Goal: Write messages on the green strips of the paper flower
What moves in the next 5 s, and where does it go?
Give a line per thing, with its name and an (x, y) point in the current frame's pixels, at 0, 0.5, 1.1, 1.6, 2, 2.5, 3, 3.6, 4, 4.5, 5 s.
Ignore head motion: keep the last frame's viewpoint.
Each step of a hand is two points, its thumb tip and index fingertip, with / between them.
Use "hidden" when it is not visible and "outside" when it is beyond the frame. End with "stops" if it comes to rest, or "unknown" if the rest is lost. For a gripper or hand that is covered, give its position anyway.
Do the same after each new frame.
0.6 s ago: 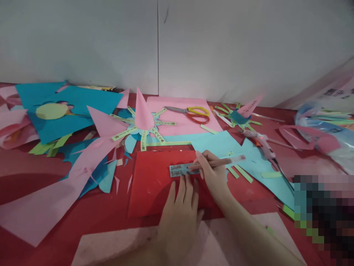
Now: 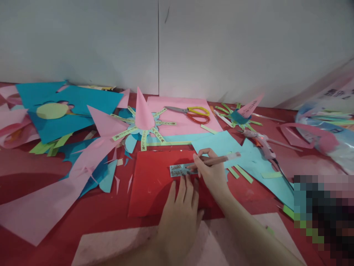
right hand: (194, 154)/(198, 156) (192, 155)/(199, 166) (193, 155)/(200, 166) (193, 156)/(201, 166) (193, 156)/(201, 166) (194, 156)/(201, 166) (193, 154)/(202, 168) (193, 155)/(199, 168) (194, 155)/(201, 168) (193, 156)/(200, 169) (197, 154)/(204, 168)

